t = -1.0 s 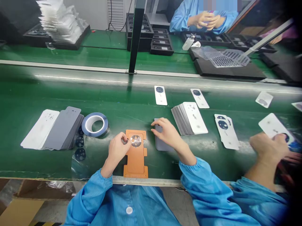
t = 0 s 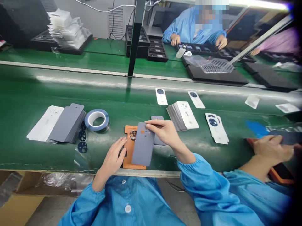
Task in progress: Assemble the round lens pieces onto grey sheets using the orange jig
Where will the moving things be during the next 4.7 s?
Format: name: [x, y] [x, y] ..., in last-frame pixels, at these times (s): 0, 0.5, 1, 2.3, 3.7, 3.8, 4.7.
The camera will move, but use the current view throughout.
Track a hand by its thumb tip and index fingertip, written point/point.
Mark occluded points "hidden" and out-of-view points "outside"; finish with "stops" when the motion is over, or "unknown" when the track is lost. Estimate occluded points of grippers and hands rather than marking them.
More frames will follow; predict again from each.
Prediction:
round black lens piece: [133, 135] hidden hidden hidden [139, 91] [140, 91] [148, 91]
grey sheet with white face: [143, 144] [135, 148] [135, 147] [134, 148] [139, 96] [140, 96] [148, 96]
round black lens piece: [83, 147] [83, 147] [83, 147] [83, 147] [84, 149] [85, 148] [115, 149]
round black lens piece: [82, 136] [82, 136] [82, 136] [82, 136] [87, 136] [89, 136] hidden
clear plastic backing film: [83, 156] [83, 156] [83, 156] [83, 156] [86, 149] [89, 147] [90, 140]
left hand: [124, 148]/[127, 139] [129, 152]/[128, 139] [129, 153]/[129, 136] [131, 146]/[130, 129] [88, 145]/[78, 138] [87, 143]/[81, 138] [83, 140]/[83, 140]
right hand: [147, 125]/[146, 123] [137, 131]/[135, 131] [137, 133]/[133, 129] [142, 145]/[139, 137] [141, 97]/[141, 96] unknown

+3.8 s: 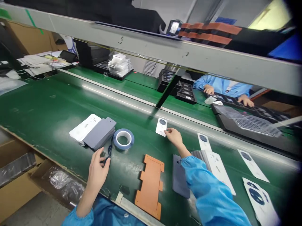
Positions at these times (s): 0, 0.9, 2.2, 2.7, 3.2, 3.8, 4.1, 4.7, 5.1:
round black lens piece: [165, 123] [198, 137] stops
grey sheet with white face: [164, 128] [199, 142] stops
round black lens piece: [104, 161] [134, 176] [153, 168] [153, 168] [154, 168] [153, 169] [153, 169] hidden hidden
grey sheet with white face: [180, 178] [180, 178] [180, 178] [180, 178] [180, 178] [176, 174] [181, 173] [150, 182] [148, 182]
round black lens piece: [110, 150] hidden [107, 156] stops
clear plastic backing film: [105, 161] [110, 155] [104, 168] stops
left hand: [108, 157]/[104, 149] [109, 154]/[107, 153] [146, 166]/[144, 165] [145, 166]/[143, 166] [146, 166]/[144, 166] [143, 166]/[142, 166] [139, 172]/[140, 169] [145, 185]/[145, 173] [142, 186]/[151, 169]

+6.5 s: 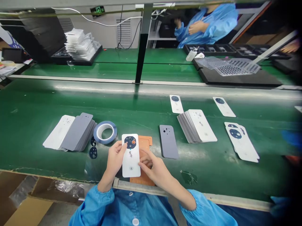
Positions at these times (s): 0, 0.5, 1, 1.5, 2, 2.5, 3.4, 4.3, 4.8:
round black lens piece: [130, 143] [147, 97] [153, 98] stops
grey sheet with white face: [131, 156] [147, 103] [154, 103] stops
round black lens piece: [93, 153] [93, 153] [99, 150] [97, 155] [114, 161] [141, 147] stops
clear plastic backing film: [92, 164] [92, 164] [100, 156] [96, 163] [91, 152] [88, 164] stops
left hand: [128, 144]/[127, 143] [97, 157]/[81, 150] [96, 153]/[100, 150] [92, 155]/[97, 155] [87, 153]/[88, 149] [131, 148]/[130, 146] [135, 147]/[132, 147] stops
right hand: [140, 163]/[137, 150] [147, 104]/[148, 104] [128, 127]/[128, 130] [101, 150]/[98, 147] [116, 158]/[118, 160] [144, 149]/[147, 145] [145, 147]/[148, 144] [146, 145]/[150, 145] [146, 146]/[150, 147]

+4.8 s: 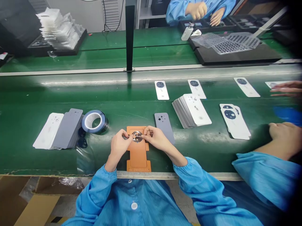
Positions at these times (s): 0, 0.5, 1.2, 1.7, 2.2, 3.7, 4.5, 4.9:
grey sheet with white face: [164, 126] [164, 126] [164, 126] [164, 126] [164, 126] [165, 128] [137, 149] [138, 149]
left hand: [131, 136]/[127, 139] [131, 136]/[127, 139] [130, 136]/[127, 138] [130, 137]/[127, 139] [130, 138]/[126, 139] [126, 151]/[124, 142] [130, 155]/[128, 142] [133, 155]/[137, 132]
right hand: [141, 136]/[146, 136] [142, 135]/[146, 135] [143, 136]/[146, 136] [143, 136]/[145, 136] [143, 137]/[145, 137] [165, 116]/[166, 112] [139, 138]/[138, 131] [145, 146]/[139, 139]

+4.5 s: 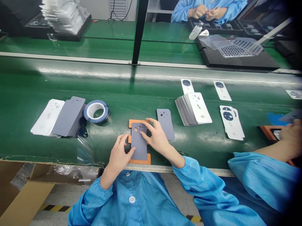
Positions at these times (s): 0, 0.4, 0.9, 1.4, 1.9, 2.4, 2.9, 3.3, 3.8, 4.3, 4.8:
round black lens piece: hidden hidden hidden [136, 136] [139, 87] [145, 82] [155, 82] stops
grey sheet with white face: [139, 142] [140, 142] [134, 147] [135, 149] [140, 96] [145, 88] [156, 87] stops
round black lens piece: [83, 132] [83, 132] [83, 132] [83, 132] [83, 132] [83, 132] [85, 134] [85, 137] [87, 138] [91, 141] [117, 136]
clear plastic backing film: [85, 149] [85, 149] [85, 149] [85, 149] [85, 149] [85, 149] [89, 147] [88, 154] [90, 154] [92, 153] [87, 153]
left hand: [132, 147]/[130, 134] [135, 148]/[140, 125] [132, 133]/[125, 120] [134, 131]/[130, 125] [109, 128]/[103, 123] [88, 145]/[77, 143] [88, 143]/[91, 139] [85, 148]/[88, 137] [86, 148]/[90, 136] [90, 146]/[93, 138] [81, 145]/[75, 138]
right hand: [142, 131]/[141, 124] [147, 140]/[142, 132] [148, 151]/[144, 137] [150, 142]/[147, 136] [145, 99]/[144, 95] [150, 88]/[152, 87] [103, 128]/[101, 125] [85, 136]/[84, 132] [85, 137]/[86, 134] [87, 140]/[90, 135] [122, 132]/[117, 126]

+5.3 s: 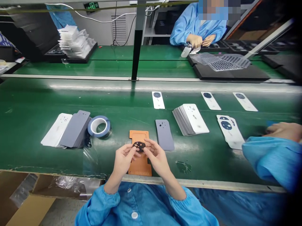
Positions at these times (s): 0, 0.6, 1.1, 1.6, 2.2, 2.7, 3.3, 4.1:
round black lens piece: [139, 147] [138, 143] [139, 141] stops
left hand: [138, 147]/[137, 146] [133, 139]/[132, 136] [134, 140]/[130, 136] stops
right hand: [144, 148]/[144, 141] [141, 139]/[141, 138] [143, 137]/[143, 134] [143, 137]/[143, 134] [144, 137]/[143, 135] stops

